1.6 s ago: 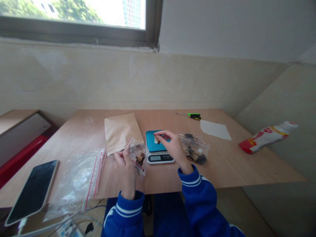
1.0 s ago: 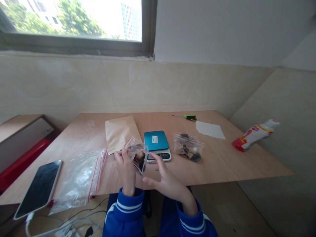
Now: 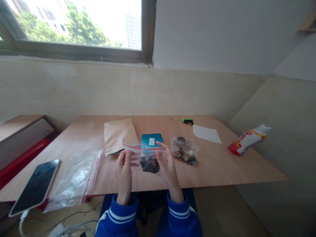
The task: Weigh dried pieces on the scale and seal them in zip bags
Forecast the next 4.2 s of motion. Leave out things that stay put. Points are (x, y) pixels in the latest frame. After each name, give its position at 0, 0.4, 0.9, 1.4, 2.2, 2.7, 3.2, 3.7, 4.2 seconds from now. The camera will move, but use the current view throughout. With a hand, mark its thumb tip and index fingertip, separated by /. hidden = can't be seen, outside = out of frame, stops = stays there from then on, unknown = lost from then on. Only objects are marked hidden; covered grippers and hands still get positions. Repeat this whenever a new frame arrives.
clear zip bag of dried pieces: (146, 159) (148, 158) (154, 161) (151, 162) (152, 162) (152, 162) (153, 163) (148, 165) (149, 165)
left hand: (130, 151)/(133, 153) (130, 152)/(134, 159) (135, 153)/(136, 160) (129, 152)/(132, 157) (131, 153)/(131, 157) (132, 153)/(134, 157) (138, 156)/(137, 162) (134, 157)/(134, 159) (141, 159)/(140, 160)
right hand: (156, 152)/(156, 144) (162, 151)/(154, 156) (166, 152)/(161, 155) (165, 152)/(158, 155) (170, 151)/(165, 155) (162, 153)/(160, 158) (164, 153)/(162, 158) (156, 158)/(156, 161) (160, 159)/(158, 153)

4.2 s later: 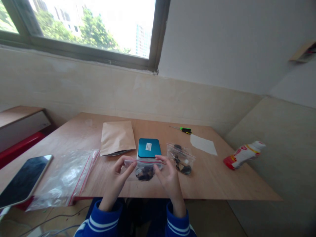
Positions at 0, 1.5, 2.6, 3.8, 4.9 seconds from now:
clear zip bag of dried pieces: (144, 170) (145, 172) (145, 171) (136, 170) (138, 172)
left hand: (136, 163)/(135, 164) (144, 166)/(144, 165) (143, 166)/(143, 165) (132, 164)/(133, 162) (134, 167)/(134, 166)
right hand: (155, 165)/(155, 158) (151, 162)/(147, 167) (151, 163)/(146, 167) (140, 163)/(137, 165) (144, 163)/(141, 168)

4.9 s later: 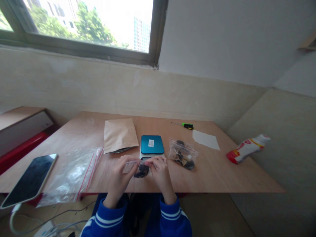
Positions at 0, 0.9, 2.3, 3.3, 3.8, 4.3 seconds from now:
clear zip bag of dried pieces: (142, 169) (146, 168) (187, 156) (183, 151) stops
left hand: (138, 163)/(138, 162) (139, 160)/(138, 160) (119, 149)/(121, 143) (119, 136)/(122, 132) (120, 136)/(123, 132) (118, 134)/(120, 131)
right hand: (147, 160)/(145, 164) (155, 161)/(150, 161) (192, 155)/(201, 156) (113, 141)/(114, 135) (125, 147)/(123, 148) (153, 143)/(150, 142)

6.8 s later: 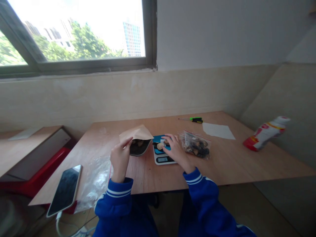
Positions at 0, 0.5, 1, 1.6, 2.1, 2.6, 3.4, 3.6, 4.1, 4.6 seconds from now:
pale fan-shaped dried slice: hidden hidden hidden hidden hidden hidden hidden hidden (138, 153) (165, 129)
left hand: (130, 141)/(131, 138) (134, 146)/(135, 142) (134, 151)/(135, 146) (129, 147)/(131, 142) (127, 145)/(129, 141) (129, 143)/(130, 140) (135, 147)/(137, 143) (136, 147)/(137, 143) (130, 145)/(131, 141) (127, 144)/(129, 141)
right hand: (163, 145)/(161, 139) (139, 154)/(134, 150) (132, 150)/(127, 144) (137, 155)/(132, 152) (156, 142)/(156, 138) (157, 146)/(158, 143) (144, 150)/(139, 148) (143, 150)/(140, 146) (142, 155)/(142, 153) (167, 133)/(167, 132)

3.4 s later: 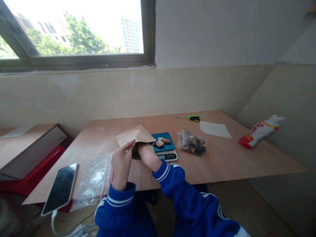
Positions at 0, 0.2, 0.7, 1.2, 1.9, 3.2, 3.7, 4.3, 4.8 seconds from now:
pale fan-shaped dried slice: hidden hidden (135, 151) (163, 128) (160, 135) stops
left hand: (133, 145)/(134, 141) (133, 145)/(135, 141) (127, 143)/(129, 139) (125, 142)/(126, 138) (127, 142)/(128, 138) (134, 151)/(136, 147) (129, 146)/(130, 142) (136, 148)/(138, 144) (133, 146)/(135, 142)
right hand: (141, 148)/(136, 146) (141, 148)/(138, 144) (139, 153)/(139, 151) (165, 131)/(165, 130) (160, 126)/(154, 126) (137, 160)/(134, 159) (134, 158)/(134, 154) unknown

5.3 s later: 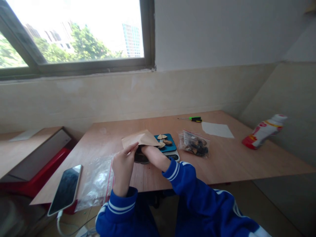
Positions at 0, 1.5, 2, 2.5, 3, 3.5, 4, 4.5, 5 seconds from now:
brown kraft paper pouch: (140, 141) (137, 140) (137, 140) (135, 137) (134, 137) (131, 138) (130, 138) (132, 138) (135, 137)
elongated brown dried piece: (168, 142) (168, 142) (168, 142) (168, 142) (168, 142) (166, 139) (173, 131) (195, 148) (183, 153)
left hand: (135, 148)/(137, 143) (127, 144)/(128, 141) (127, 144)/(128, 141) (130, 145)/(131, 143) (130, 148)/(132, 145) (122, 145)/(123, 142) (121, 142)/(123, 140) (124, 141)/(125, 139) (129, 141)/(128, 138)

